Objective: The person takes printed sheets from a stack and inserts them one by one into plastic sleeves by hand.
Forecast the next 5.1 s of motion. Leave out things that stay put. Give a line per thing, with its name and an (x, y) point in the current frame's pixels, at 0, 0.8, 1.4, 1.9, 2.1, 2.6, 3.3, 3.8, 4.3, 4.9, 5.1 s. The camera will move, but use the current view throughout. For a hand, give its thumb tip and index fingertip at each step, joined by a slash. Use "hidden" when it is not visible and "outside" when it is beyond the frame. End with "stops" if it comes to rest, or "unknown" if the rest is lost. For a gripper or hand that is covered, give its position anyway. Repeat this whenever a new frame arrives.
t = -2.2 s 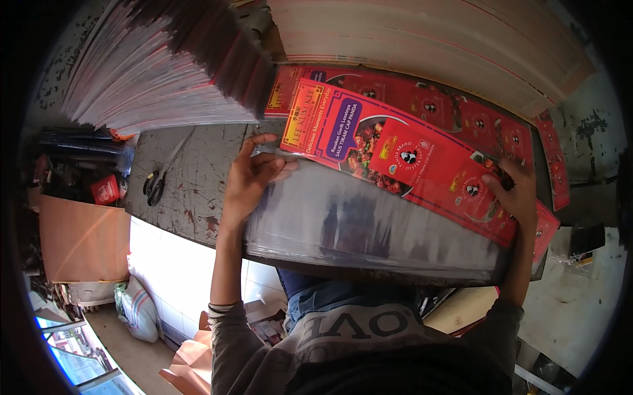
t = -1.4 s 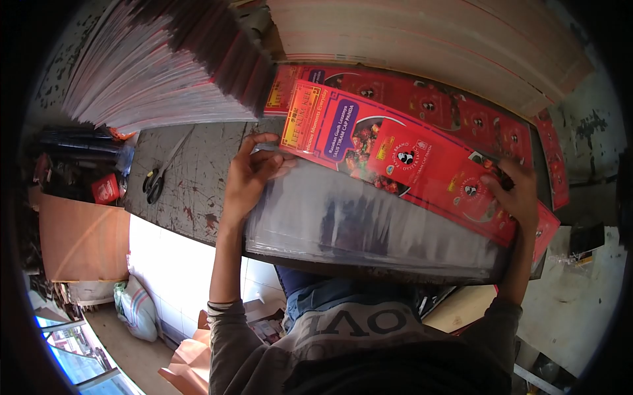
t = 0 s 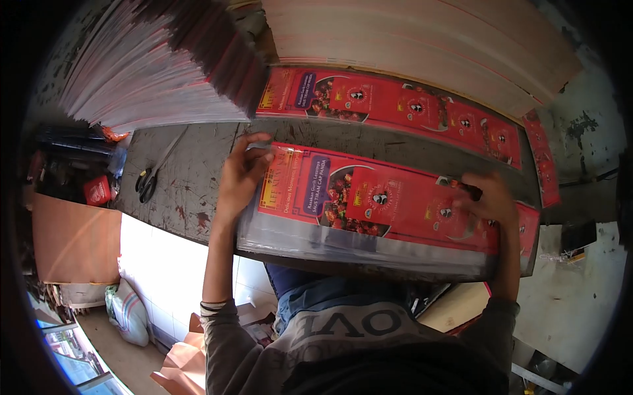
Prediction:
red printed sheet: (408, 203) (409, 207) (408, 211) (407, 217) (406, 216) (405, 218) (405, 219) (402, 234) (395, 269) (402, 103) (396, 107)
clear plastic sleeve: (371, 212) (402, 215) (402, 215) (401, 218) (399, 217) (398, 216) (398, 217) (397, 237) (390, 268) (402, 106) (395, 109)
left hand: (270, 157)/(267, 137) (288, 172)/(293, 145) (294, 173)/(284, 153) (293, 171)/(285, 151) (295, 172)/(292, 152) (297, 169)/(287, 152) (298, 165)/(285, 156) (269, 219)/(247, 188) (260, 276)/(286, 239) (305, 85)/(282, 45) (321, 116)/(310, 74)
right hand: (454, 207)/(469, 191) (502, 221)/(519, 199) (501, 224)/(520, 207) (499, 223)/(517, 212) (502, 222)/(519, 213) (508, 212)/(518, 216) (512, 207)/(520, 214) (538, 247)/(542, 249) (541, 270)/(544, 265) (491, 95)/(501, 105) (485, 98)/(496, 107)

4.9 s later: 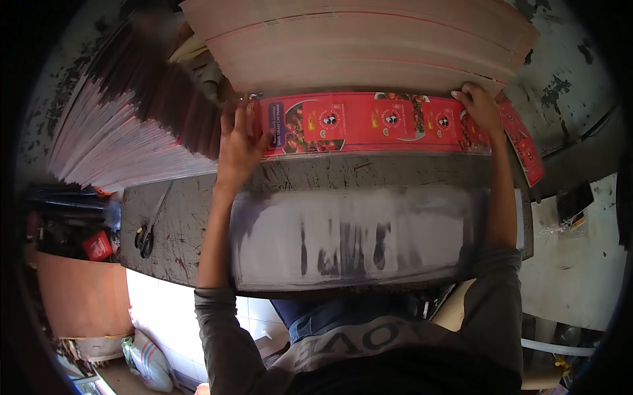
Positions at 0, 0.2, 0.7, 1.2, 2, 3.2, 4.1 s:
red printed sheet: (366, 122) (361, 127) (354, 124) stops
clear plastic sleeve: (366, 125) (361, 129) (354, 126) (350, 130) stops
red printed sheet: hidden hidden hidden hidden outside (379, 234) (367, 244)
left hand: (269, 127)/(241, 94) (289, 154)/(272, 116) (297, 162)/(288, 125) (297, 162)/(287, 125) (296, 158)/(288, 122) (236, 217)/(250, 199) (233, 264)/(236, 254)
right hand: (453, 91)/(466, 98) (448, 96)/(461, 101) (442, 89)/(453, 91) outside (454, 18)/outside (333, 285)/(330, 224) (467, 234)/(477, 228)

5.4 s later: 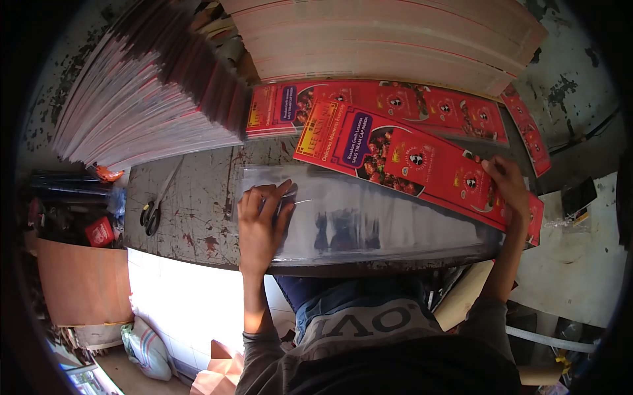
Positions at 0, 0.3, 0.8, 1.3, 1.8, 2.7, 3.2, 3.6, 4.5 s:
red printed sheet: (440, 168) (407, 125) (352, 127) (255, 156) (401, 161) (404, 164) (402, 181) (399, 199) (399, 202)
clear plastic sleeve: (378, 215) (383, 216) (392, 218) (391, 225) (385, 222) (374, 215) (374, 215) (376, 211) (389, 209)
left hand: (291, 208)/(284, 181) (284, 215)/(289, 210) (280, 236)/(282, 235) (277, 234)/(279, 234) (255, 198)/(256, 182) (246, 192)/(240, 175) (245, 192)/(242, 177) (245, 193)/(242, 178) (297, 208)/(280, 162)
right hand: (483, 163)/(489, 173) (476, 127)/(486, 121) (447, 112)/(458, 91) (337, 144)/(349, 118) (456, 160)/(461, 145) (457, 159)/(465, 144) (454, 166)/(457, 150) (444, 193)/(447, 172) (429, 209)/(440, 169)

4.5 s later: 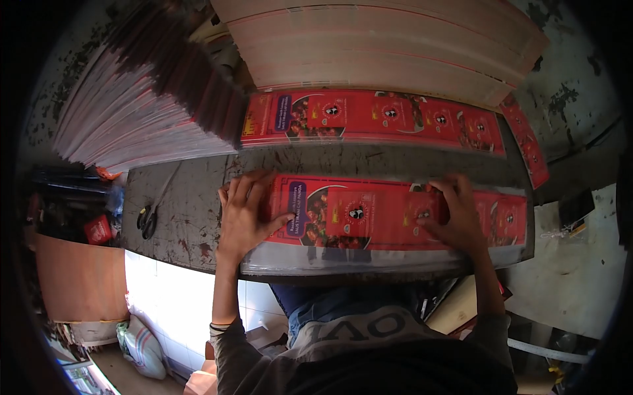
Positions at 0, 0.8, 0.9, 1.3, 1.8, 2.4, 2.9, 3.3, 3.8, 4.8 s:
red printed sheet: (391, 214) (390, 232) (390, 232) (390, 234) (389, 233) (390, 274) (369, 118) (366, 114) (363, 109) (363, 109)
clear plastic sleeve: (381, 221) (385, 228) (384, 228) (385, 228) (385, 228) (387, 274) (369, 121) (366, 116) (362, 112) (362, 112)
left hand: (289, 218)/(273, 173) (283, 211)/(269, 200) (281, 209)/(268, 201) (278, 205)/(266, 199) (274, 208)/(259, 201) (263, 280)/(261, 261) (295, 143)/(286, 97) (292, 147)/(303, 124) (290, 143)/(301, 122) (297, 145)/(299, 129)
right hand: (421, 222)/(433, 182) (427, 211)/(441, 199) (429, 208)/(442, 200) (434, 205)/(446, 196) (472, 198)/(481, 193) (515, 253)/(516, 253) (442, 94)/(449, 92) (483, 100)/(491, 104) (515, 78)/(523, 74) outside

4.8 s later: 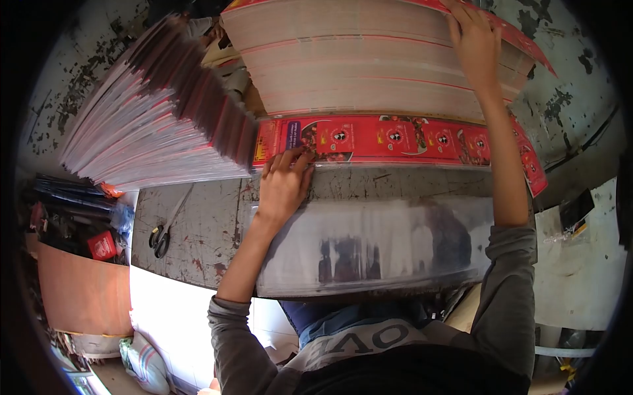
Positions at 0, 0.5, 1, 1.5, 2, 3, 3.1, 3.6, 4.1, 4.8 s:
red printed sheet: (430, 4) (426, 179) (400, 197) (401, 193) (405, 188) (387, 172) (387, 172) (389, 173) (387, 172) (385, 162)
left hand: (309, 169)/(311, 154) (229, 157)/(285, 142) (240, 155)/(289, 142) (230, 158)/(295, 142) (242, 156)/(297, 149) (260, 157)/(270, 156) (260, 157)/(271, 157) (236, 191)/(219, 175) (295, 233)/(288, 213) (293, 246)/(290, 244)
right hand: (441, 20)/(448, 2) (474, 188)/(469, 169) (408, 187)/(409, 155) (413, 185)/(417, 153) (416, 179)/(427, 148) (451, 148)/(456, 141) (449, 148)/(456, 141) (437, 165)/(460, 147) (439, 162)/(458, 145) (457, 147)/(479, 135)

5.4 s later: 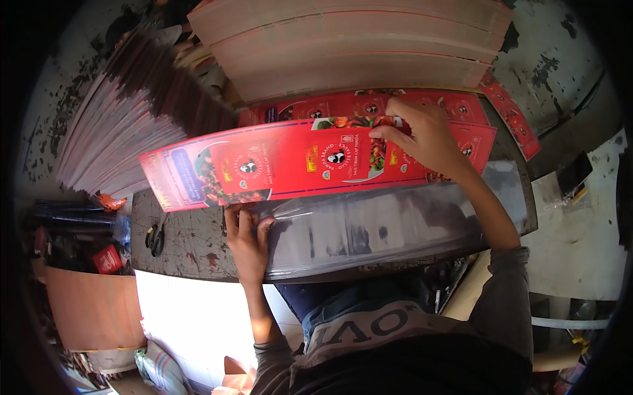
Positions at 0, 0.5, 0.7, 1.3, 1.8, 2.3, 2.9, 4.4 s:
red printed sheet: (293, 160) (284, 119) (233, 177) (306, 151) (381, 155) (382, 158) (384, 159) (383, 173)
clear plastic sleeve: (374, 225) (377, 221) (375, 224) (373, 223) (365, 220) stops
left hand: (271, 216)/(256, 215) (261, 213)/(258, 207) (259, 228)/(255, 220) (258, 224)/(256, 213) (249, 207)/(250, 210) (241, 204)/(232, 184) stops
right hand: (374, 135)/(395, 123) (379, 98)/(400, 90) (324, 132)/(345, 115) (385, 132)/(409, 119) (439, 138)/(450, 136) (439, 140)/(447, 130) (441, 140)/(452, 134) (434, 149)/(443, 140)

